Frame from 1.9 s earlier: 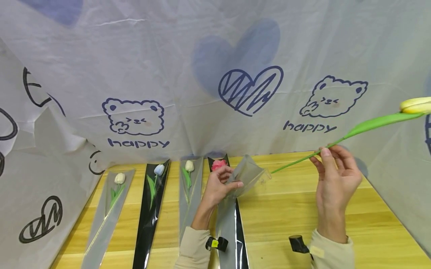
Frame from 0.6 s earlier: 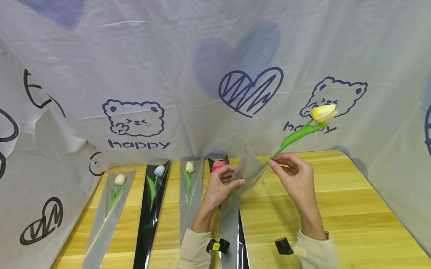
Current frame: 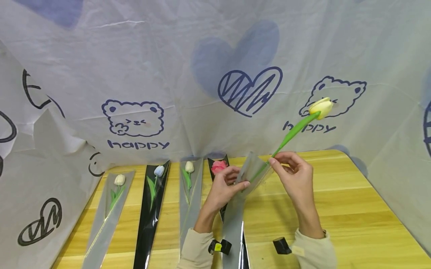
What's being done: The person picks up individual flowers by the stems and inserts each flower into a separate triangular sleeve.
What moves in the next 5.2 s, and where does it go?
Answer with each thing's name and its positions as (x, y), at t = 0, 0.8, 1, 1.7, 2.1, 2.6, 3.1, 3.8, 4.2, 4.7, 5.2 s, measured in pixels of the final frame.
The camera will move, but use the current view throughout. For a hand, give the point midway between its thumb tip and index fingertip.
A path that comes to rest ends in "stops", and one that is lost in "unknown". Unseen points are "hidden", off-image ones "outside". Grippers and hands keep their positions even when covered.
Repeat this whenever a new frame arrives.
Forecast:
yellow tulip: (286, 140) (282, 148) (280, 150) (280, 155) (280, 159) (282, 161) (279, 166) (263, 163) (266, 167) (254, 180) (253, 185)
translucent gray triangular sleeve: (234, 204) (233, 205) (232, 205) (228, 208) (231, 210) (231, 210) (231, 210) (231, 207) (232, 208) (233, 209) (234, 214)
left hand: (245, 176) (243, 175) (243, 177) (244, 181) (246, 189) (244, 191) (248, 187) (243, 180) (244, 183) (246, 182) (245, 185)
right hand: (268, 158) (263, 160) (262, 163) (261, 166) (262, 170) (263, 173) (260, 177) (270, 162) (281, 154) (267, 163) (267, 165)

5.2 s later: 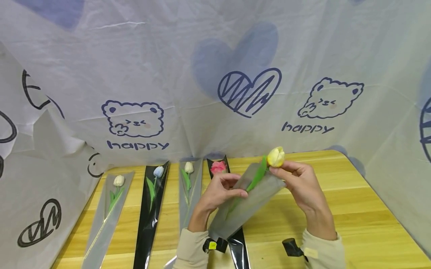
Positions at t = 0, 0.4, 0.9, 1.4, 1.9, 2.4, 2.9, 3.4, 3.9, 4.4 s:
yellow tulip: (253, 185) (254, 185) (257, 181) (252, 177) (249, 169) (244, 167) (248, 168) (245, 159) (252, 166) (253, 160)
translucent gray triangular sleeve: (234, 214) (235, 213) (234, 205) (232, 203) (233, 199) (234, 201) (240, 208) (236, 195) (239, 192) (243, 190)
left hand: (244, 185) (247, 186) (244, 195) (243, 188) (241, 183) (240, 182) (235, 172) (230, 163) (235, 169) (242, 171)
right hand: (266, 165) (265, 166) (270, 163) (271, 165) (267, 161) (263, 164) (265, 162) (257, 167) (258, 164) (263, 157)

